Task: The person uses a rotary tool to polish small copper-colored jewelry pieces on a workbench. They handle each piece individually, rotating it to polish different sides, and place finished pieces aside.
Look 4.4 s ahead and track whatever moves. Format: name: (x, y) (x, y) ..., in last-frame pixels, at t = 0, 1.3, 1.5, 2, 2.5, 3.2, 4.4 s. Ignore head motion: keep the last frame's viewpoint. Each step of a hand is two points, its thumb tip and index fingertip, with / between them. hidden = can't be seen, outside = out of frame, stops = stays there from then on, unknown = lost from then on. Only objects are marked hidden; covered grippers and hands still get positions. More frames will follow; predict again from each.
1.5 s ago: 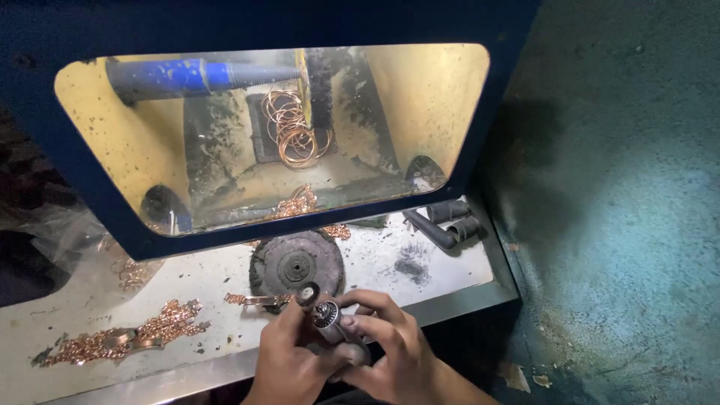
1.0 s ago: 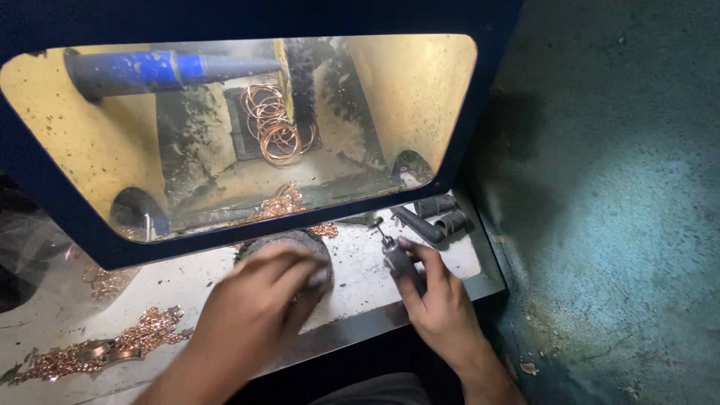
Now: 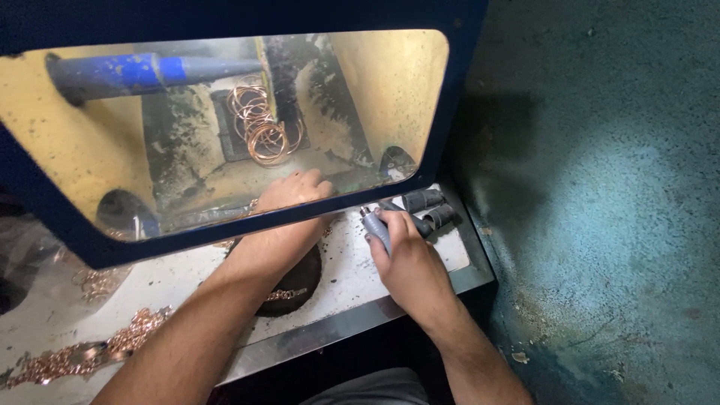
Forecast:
gray handheld rotary tool: (378, 230) (320, 251) (323, 251) (335, 248) (363, 278) (342, 288) (344, 286)
copper chain bracelet with plate: (276, 296) (262, 283) (266, 281) (301, 284) (287, 284) hidden hidden
left hand: (328, 207)/(321, 200) (175, 289)/(187, 297) (185, 303)/(191, 307) (280, 291)/(269, 295) (278, 294)/(285, 277) (285, 287)/(285, 276) (285, 285)/(284, 276)
right hand: (373, 241)/(380, 219) (299, 294)/(313, 224) (302, 293)/(318, 221) (315, 290)/(334, 217) (354, 289)/(359, 265) (334, 300)/(337, 275) (338, 301)/(338, 273)

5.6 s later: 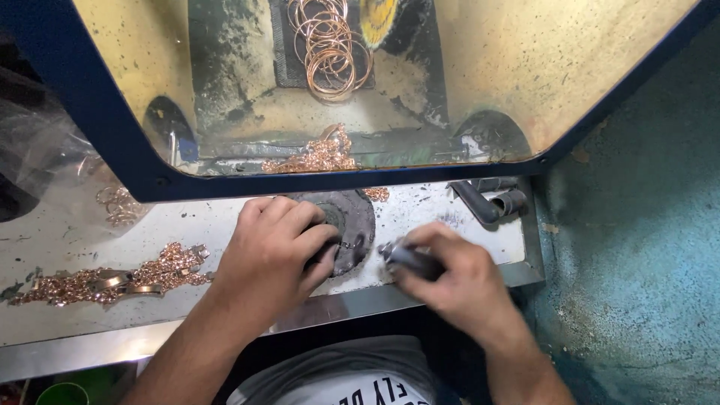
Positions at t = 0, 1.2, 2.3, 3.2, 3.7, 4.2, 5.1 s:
gray handheld rotary tool: (412, 260) (401, 263) (400, 263) (395, 262) (399, 263) (405, 265) (435, 256)
left hand: (335, 245)/(334, 236) (334, 245)/(333, 235) (333, 245)/(333, 234) (333, 247)/(332, 239) (336, 246)/(324, 243) (341, 243)/(320, 245) (262, 269)/(264, 224)
right hand: (396, 275)/(404, 252) (386, 276)/(400, 251) (385, 275)/(397, 250) (380, 274)/(392, 249) (384, 275)/(398, 249) (389, 275)/(401, 251) (420, 264)/(434, 238)

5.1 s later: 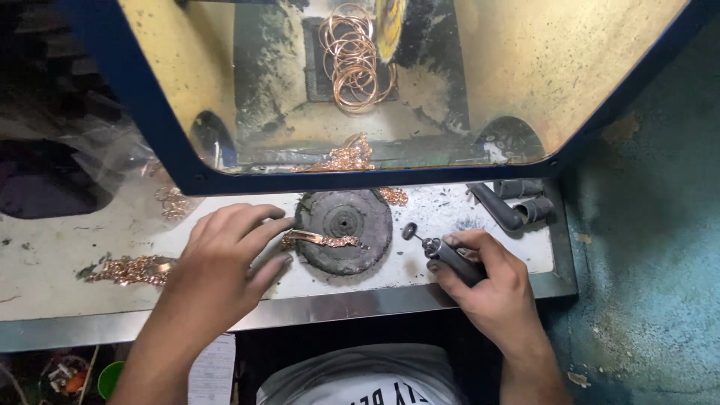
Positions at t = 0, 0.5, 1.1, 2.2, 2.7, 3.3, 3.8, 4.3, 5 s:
gray handheld rotary tool: (453, 260) (451, 260) (453, 262) (475, 249) (471, 251) (468, 251) (456, 257) (398, 262) (397, 260)
copper chain bracelet with plate: (318, 239) (318, 245) (206, 262) hidden hidden hidden hidden hidden hidden
copper chain bracelet with plate: hidden hidden hidden hidden hidden (364, 247) (367, 240) (360, 232) (359, 230)
left hand: (288, 262)/(291, 222) (298, 253)/(297, 238) (185, 276)/(181, 265) (241, 262)/(240, 231) (302, 163)/(305, 156) (360, 252)/(366, 230) (359, 254)/(361, 222) (352, 247)/(356, 225) (351, 253)/(352, 236)
right hand: (439, 267)/(453, 243) (436, 268)/(452, 245) (439, 270)/(454, 245) (455, 255)/(467, 234) (451, 257)/(467, 237) (449, 257)/(467, 235) (420, 271)/(441, 236) (387, 276)/(391, 256) (385, 271)/(392, 255)

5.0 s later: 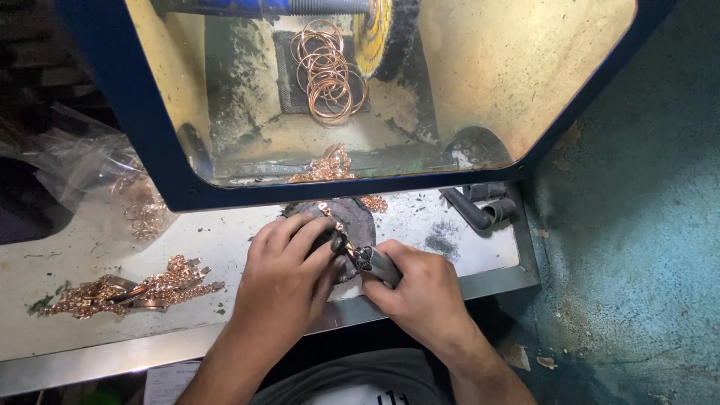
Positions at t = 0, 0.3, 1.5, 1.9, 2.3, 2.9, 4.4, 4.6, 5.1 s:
gray handheld rotary tool: (380, 267) (380, 269) (412, 272) (410, 273) (423, 279) (430, 263) (436, 263) (435, 265) (432, 269)
copper chain bracelet with plate: (344, 240) (340, 241) (372, 280) (371, 280) (375, 280) (379, 260) (379, 263) stops
left hand: (337, 264)/(338, 246) (345, 260)/(346, 254) (370, 284)/(373, 268) (368, 282)/(370, 271) (369, 286)/(369, 268) (369, 268)/(374, 259) (362, 273)/(365, 253) (363, 275)/(377, 259) (366, 269)/(366, 256)
right hand: (370, 278)/(375, 262) (370, 278)/(372, 254) (386, 281)/(395, 250) (384, 282)/(393, 251) (390, 287)/(385, 282) (401, 274)/(397, 260) (401, 269)/(405, 258) (398, 267)/(404, 263) (400, 272)/(402, 265)

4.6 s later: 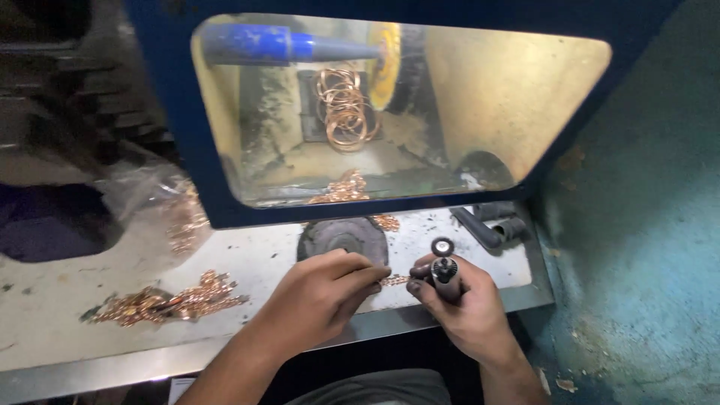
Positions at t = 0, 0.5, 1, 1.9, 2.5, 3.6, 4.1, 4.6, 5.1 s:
gray handheld rotary tool: (447, 279) (444, 282) (440, 279) (442, 275) (434, 279) (422, 292) (444, 271) (459, 265) (442, 228)
copper chain bracelet with plate: (391, 281) (389, 278) (385, 284) (387, 281) (376, 280) (364, 257) (354, 257) (360, 268) (374, 263)
left hand: (378, 287)/(390, 272) (381, 281)/(381, 269) (385, 291)/(395, 270) (390, 287)/(385, 268) (385, 293)/(388, 278) (346, 267)/(364, 237) (312, 269)/(349, 251) (349, 276)/(357, 257) (376, 282)/(377, 246)
right hand: (411, 281)/(417, 277) (413, 285)/(415, 279) (414, 284)/(414, 273) (415, 281)/(415, 269) (405, 281)/(401, 278) (409, 299)/(421, 271) (430, 281)/(435, 259) (444, 269)/(459, 252) (430, 233)/(444, 217)

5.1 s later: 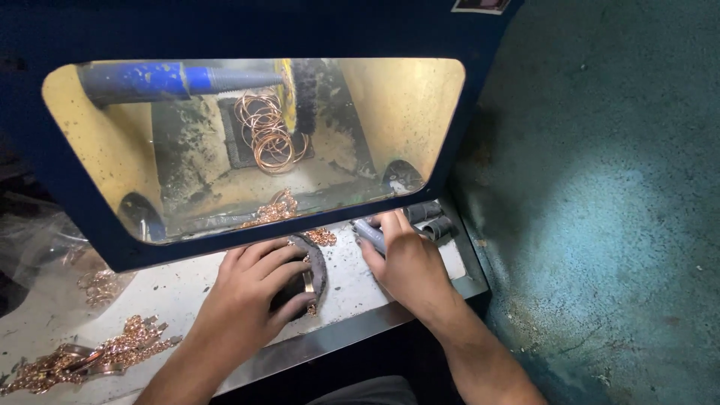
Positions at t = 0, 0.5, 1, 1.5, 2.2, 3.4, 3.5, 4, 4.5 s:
gray handheld rotary tool: (374, 237) (371, 237) (366, 277) (356, 276) (358, 286) (353, 280) (353, 280) (353, 280) (354, 291)
left hand: (313, 300)/(309, 265) (311, 305)/(305, 252) (315, 303)/(309, 256) (320, 312)/(311, 256) stops
right hand: (363, 244)/(374, 227) (362, 246)/(375, 228) (347, 293)/(360, 265) (346, 290)/(352, 265) (351, 305)/(352, 275) (348, 299)/(352, 271) (348, 298)/(353, 269) (345, 295)/(360, 269) (350, 313)/(359, 287)

